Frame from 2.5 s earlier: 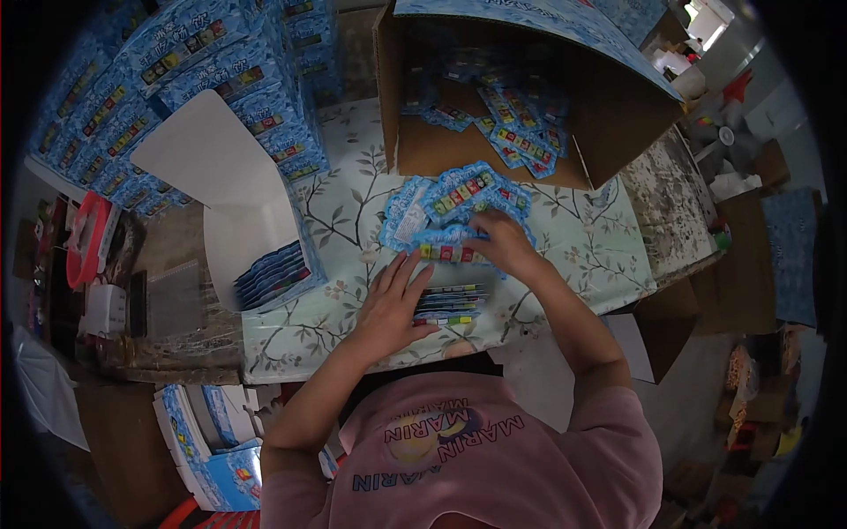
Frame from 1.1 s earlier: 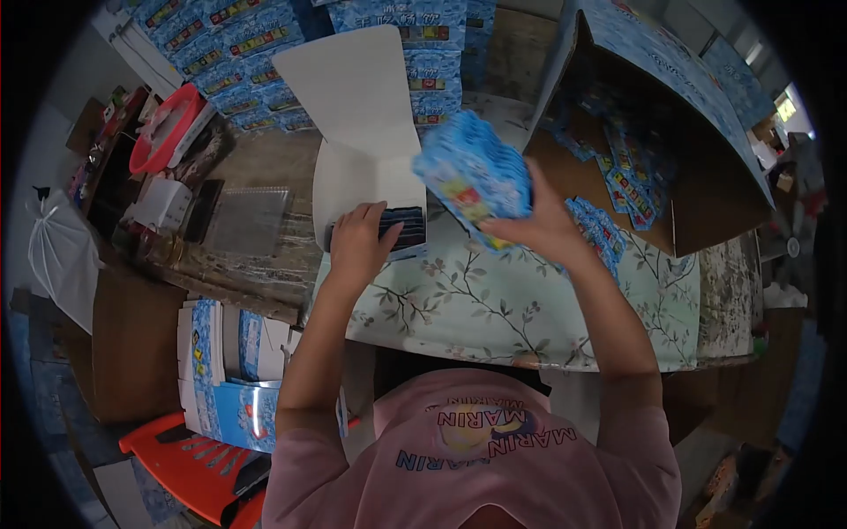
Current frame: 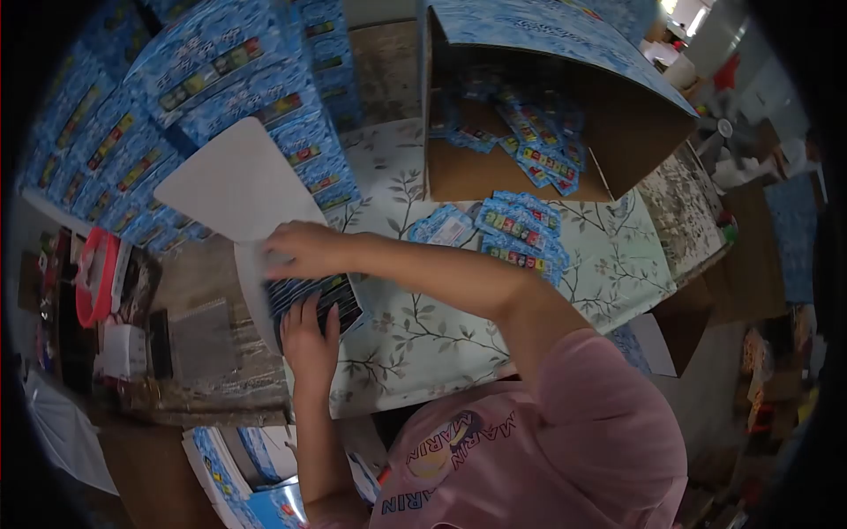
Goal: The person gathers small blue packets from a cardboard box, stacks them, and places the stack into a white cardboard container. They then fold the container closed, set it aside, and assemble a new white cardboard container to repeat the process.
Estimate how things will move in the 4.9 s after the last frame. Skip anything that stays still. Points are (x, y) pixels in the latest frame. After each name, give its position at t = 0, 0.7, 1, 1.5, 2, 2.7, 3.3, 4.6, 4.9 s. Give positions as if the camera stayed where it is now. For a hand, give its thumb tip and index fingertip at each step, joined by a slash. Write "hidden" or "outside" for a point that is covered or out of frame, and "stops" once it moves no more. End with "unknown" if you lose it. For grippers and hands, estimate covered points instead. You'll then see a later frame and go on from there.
stack of small blue packets: (443, 227) (442, 219) (434, 276) (438, 330) (484, 308) (498, 297) (502, 307) (261, 225) (265, 252)
left hand: (328, 310)/(312, 296) (437, 242)/(430, 218) (424, 270)/(413, 258) (417, 357)/(415, 348) (469, 325)/(465, 307) (485, 321)/(485, 276) (484, 334)/(486, 293) (322, 275)/(293, 255) (300, 291)/(273, 273)
right hand: (274, 278)/(270, 252) (532, 227)/(544, 194) (548, 243)/(550, 229) (533, 256)/(541, 246) (536, 206)/(550, 203) (523, 226)/(535, 221) (510, 265)/(517, 254) (297, 247)/(287, 188) (297, 258)/(286, 219)

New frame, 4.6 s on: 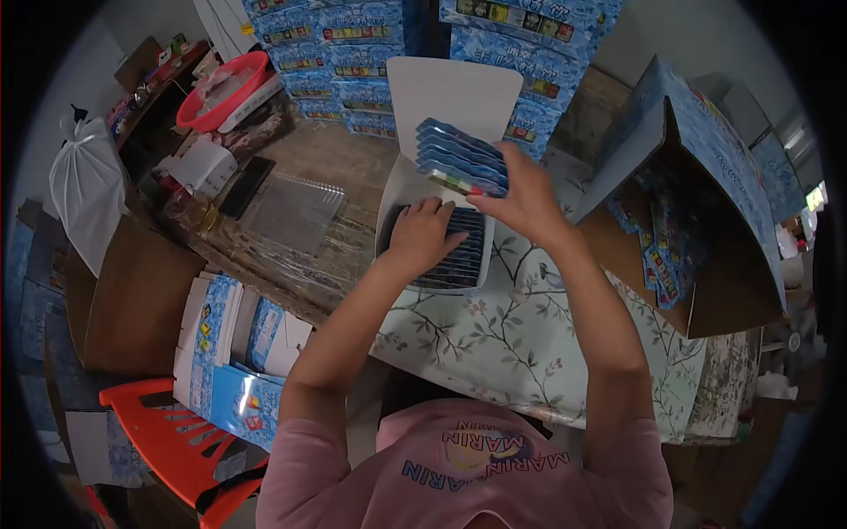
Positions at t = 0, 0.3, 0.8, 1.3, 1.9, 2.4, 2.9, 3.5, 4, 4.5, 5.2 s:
white and blue cardboard container with lid: (437, 231) (437, 231) (485, 286) (526, 284) (526, 291) (531, 287) (545, 274) (540, 258) (529, 295) stops
stack of small blue packets: (461, 159) (437, 181) (486, 251) (486, 251) hidden hidden hidden hidden hidden hidden hidden
small blue packet: hidden hidden hidden hidden hidden hidden hidden hidden hidden (639, 298) (612, 293)
left hand: (461, 234)/(448, 201) (447, 234)/(433, 202) (430, 264)/(430, 226) (488, 269)/(488, 241) (485, 262)/(483, 252) (555, 281)/(545, 246) (554, 221)/(553, 209) (545, 215)/(540, 209) (530, 227)/(530, 224) (631, 275)/(634, 260) (563, 267)/(524, 248)
right hand: (475, 199)/(498, 148) (457, 206)/(472, 169) (544, 273)/(552, 283) (565, 262)/(569, 254) (539, 246)/(540, 239) (504, 251)/(503, 242) (498, 259)/(496, 250) (480, 268)/(475, 261) (595, 283)/(586, 286) (610, 324)/(606, 327) (608, 291)/(613, 282)

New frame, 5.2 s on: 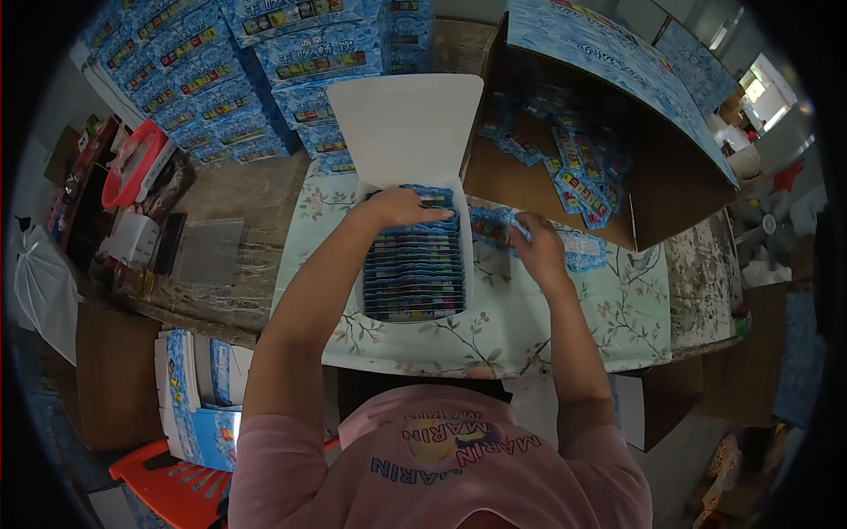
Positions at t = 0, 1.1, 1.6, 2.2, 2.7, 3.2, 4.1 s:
small blue packet: (498, 227) (518, 217) (392, 162) (392, 190) (410, 210) hidden hidden
left hand: (450, 219)/(414, 215) (442, 218)/(408, 219) (441, 222)/(409, 218) (416, 242)/(396, 213) (360, 213)/(351, 200) (394, 271)/(377, 242) (392, 338)/(388, 292)
right hand: (511, 228)/(516, 217) (532, 220)/(537, 215) (418, 160)/(421, 148) (416, 182)/(417, 173) (459, 200)/(466, 192) (438, 268)/(456, 241) (444, 341)/(436, 299)

